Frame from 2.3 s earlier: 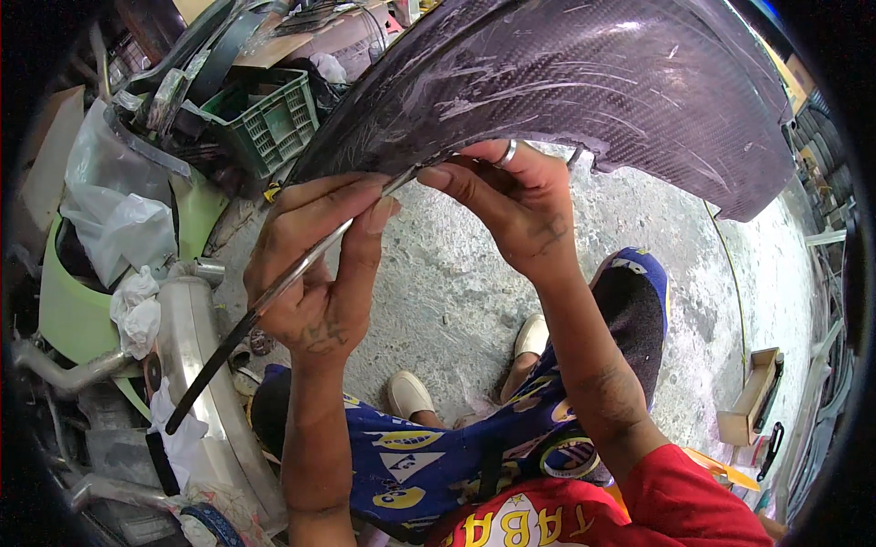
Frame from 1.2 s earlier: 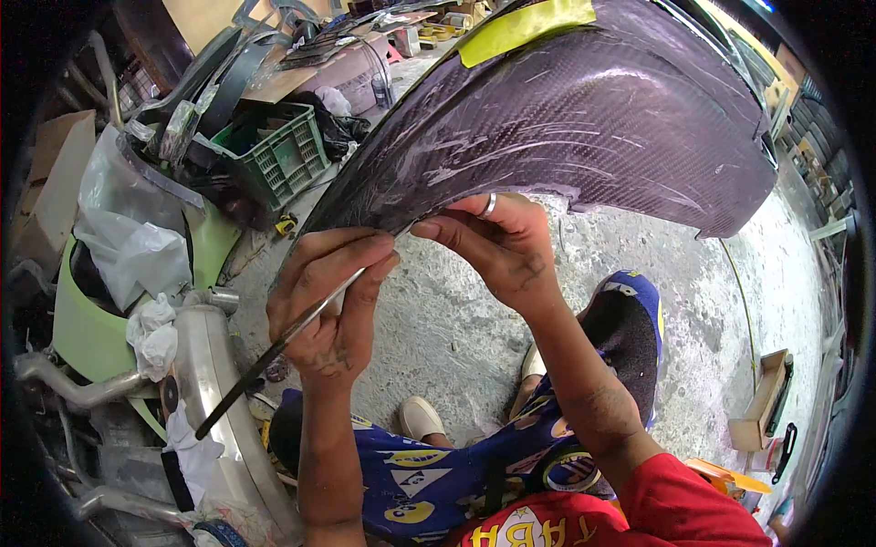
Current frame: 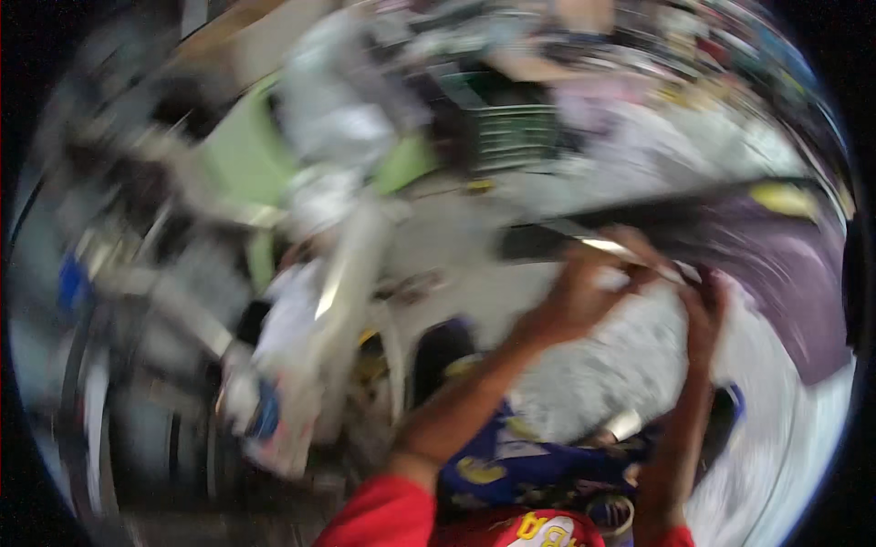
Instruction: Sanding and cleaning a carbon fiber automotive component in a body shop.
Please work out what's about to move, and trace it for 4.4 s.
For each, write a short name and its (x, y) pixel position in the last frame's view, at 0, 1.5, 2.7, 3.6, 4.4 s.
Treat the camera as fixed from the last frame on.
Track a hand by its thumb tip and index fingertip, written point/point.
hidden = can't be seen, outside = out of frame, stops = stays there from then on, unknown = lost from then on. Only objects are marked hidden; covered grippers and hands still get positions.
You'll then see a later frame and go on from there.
thin metal scraper blade with black end: (605, 248) (579, 335) (566, 317) (536, 327) (535, 319)
right hand: (681, 286)/(687, 263) (588, 354)/(573, 360) (625, 347)/(616, 334) (624, 351)/(611, 347) (612, 360)/(601, 352)

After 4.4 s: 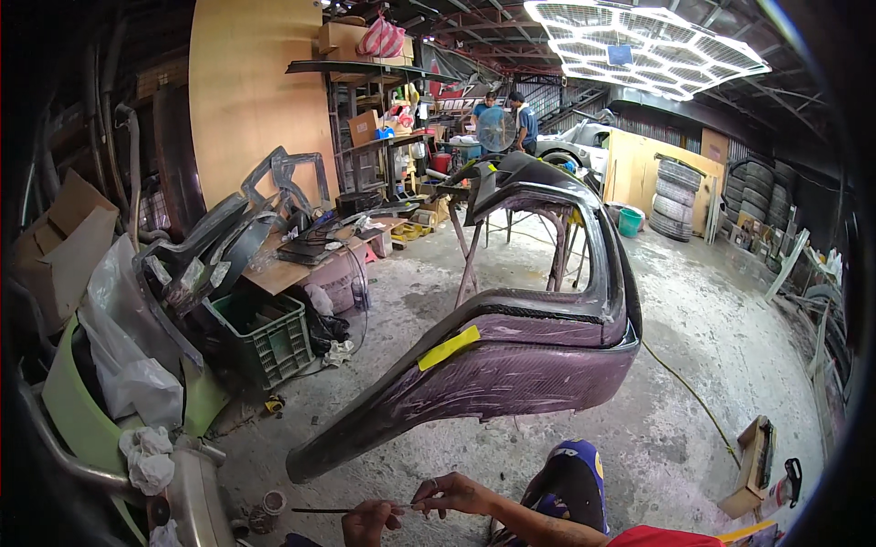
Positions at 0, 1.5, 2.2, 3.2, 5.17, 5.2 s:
thin metal scraper blade with black end: (342, 510) (345, 515) (330, 515) (310, 468) (412, 527) (414, 525)
left hand: (381, 506)/(394, 510) (388, 504)/(392, 502) (379, 508)/(385, 504) (355, 449)/(355, 438) (411, 495)/(409, 475) (404, 494)/(404, 475)
right hand: (422, 501)/(412, 501) (423, 498)/(413, 498) (428, 494)/(418, 493) (398, 438)/(405, 413) (437, 458)/(427, 461) (438, 457)/(428, 459)

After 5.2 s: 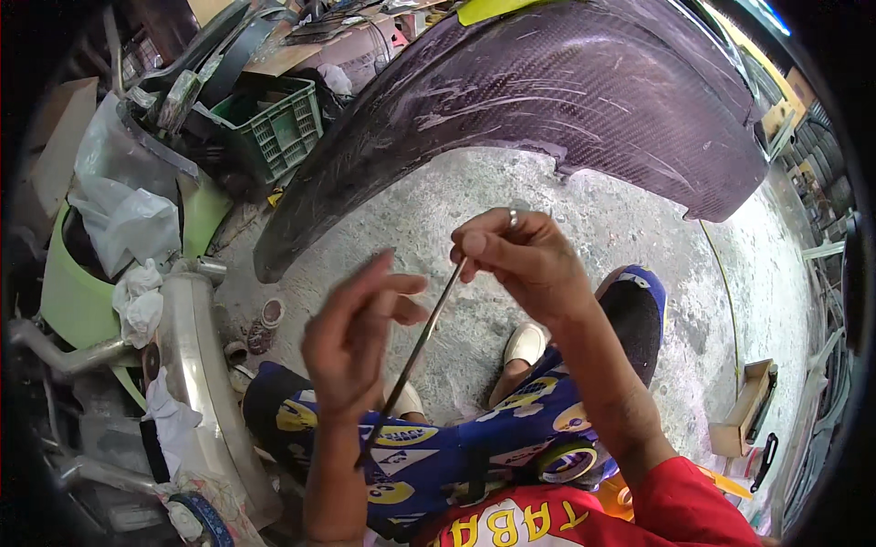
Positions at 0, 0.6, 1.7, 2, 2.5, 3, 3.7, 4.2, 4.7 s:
thin metal scraper blade with black end: (412, 361) hidden (413, 173) (414, 168) (415, 175) (416, 178) (404, 186) (411, 182) (413, 177)
left hand: (403, 299)/(406, 263) (406, 205)/(431, 210) (409, 192)/(425, 189) (411, 184)/(430, 186) (412, 186)/(426, 192) (417, 189)/(421, 187) (397, 202)/(405, 187) (406, 200)/(413, 184) (411, 202)/(420, 196)
right hand: (470, 234)/(450, 237) (451, 183)/(439, 156) (439, 170)/(428, 153) (438, 169)/(427, 153) (440, 166)/(431, 153) (442, 166)/(435, 151) (448, 163)/(434, 153) (440, 170)/(432, 151) (434, 165)/(432, 151)

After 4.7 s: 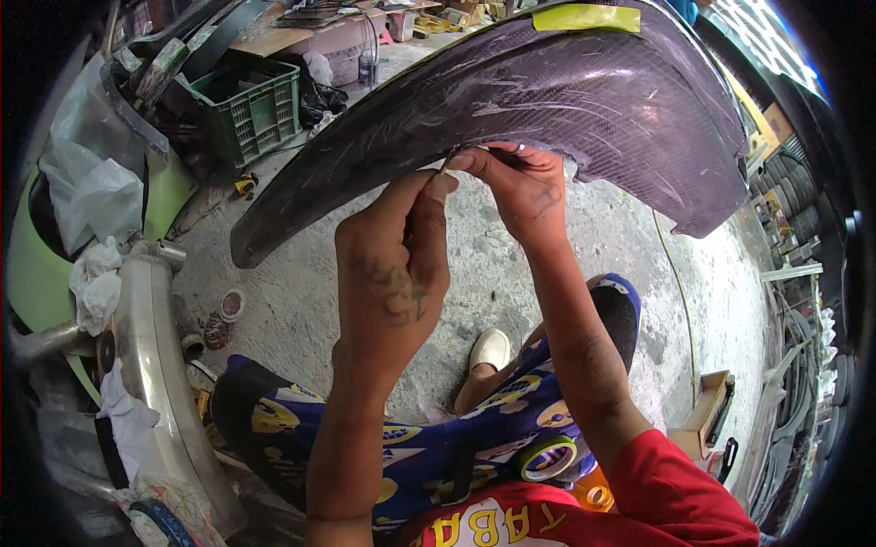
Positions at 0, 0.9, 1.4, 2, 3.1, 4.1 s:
thin metal scraper blade with black end: (443, 165) (380, 236) (383, 242) (380, 242) (383, 238) (372, 246)
left hand: (440, 190)/(446, 186) (435, 187)/(438, 179) (437, 182)/(441, 171) (437, 183)/(437, 172) (438, 176)/(438, 176) (441, 171)/(445, 169)

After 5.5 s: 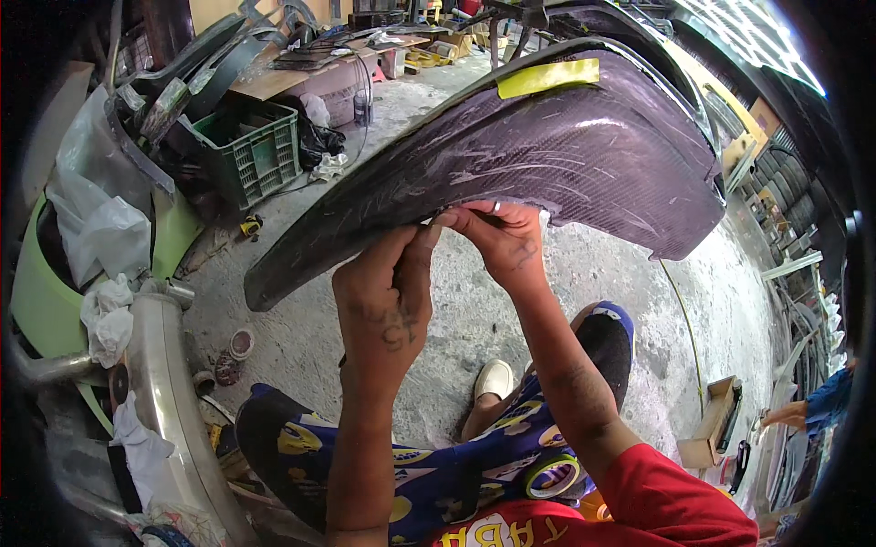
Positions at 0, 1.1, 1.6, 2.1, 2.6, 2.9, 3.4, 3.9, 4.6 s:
thin metal scraper blade with black end: (386, 287) (431, 244) (448, 268) (427, 320) hidden hidden hidden (397, 312) (374, 239)
left hand: (434, 231)/(437, 225) (426, 255)/(424, 254) (443, 275)/(442, 270) (481, 284)/(482, 267) (439, 279)/(433, 283) (415, 278)/(406, 286) (431, 281)/(418, 293) (436, 285)/(424, 291) (367, 252)/(369, 253)
right hand: (442, 218)/(440, 206) (461, 230)/(451, 222) (550, 226)/(441, 206) (534, 229)/(450, 205) (514, 232)/(452, 214) (456, 255)/(426, 255) (450, 268)/(429, 264) (470, 250)/(460, 241) (420, 230)/(422, 195)

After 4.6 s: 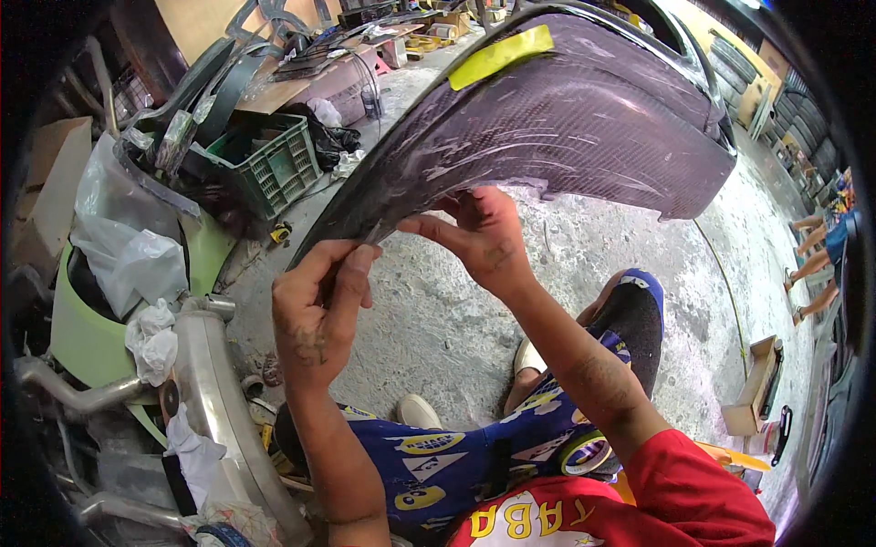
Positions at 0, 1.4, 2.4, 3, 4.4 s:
thin metal scraper blade with black end: (370, 238) (407, 229) (406, 229) (348, 297) (412, 218)
left hand: (363, 251)/(368, 251) (404, 245)/(404, 240) (404, 238)/(405, 227) (395, 242)/(396, 237) (411, 231)/(412, 231)
right hand: (415, 221)/(412, 187) (420, 215)/(422, 206) (423, 215)/(421, 203) (425, 215)/(425, 203) (433, 205)/(430, 188)

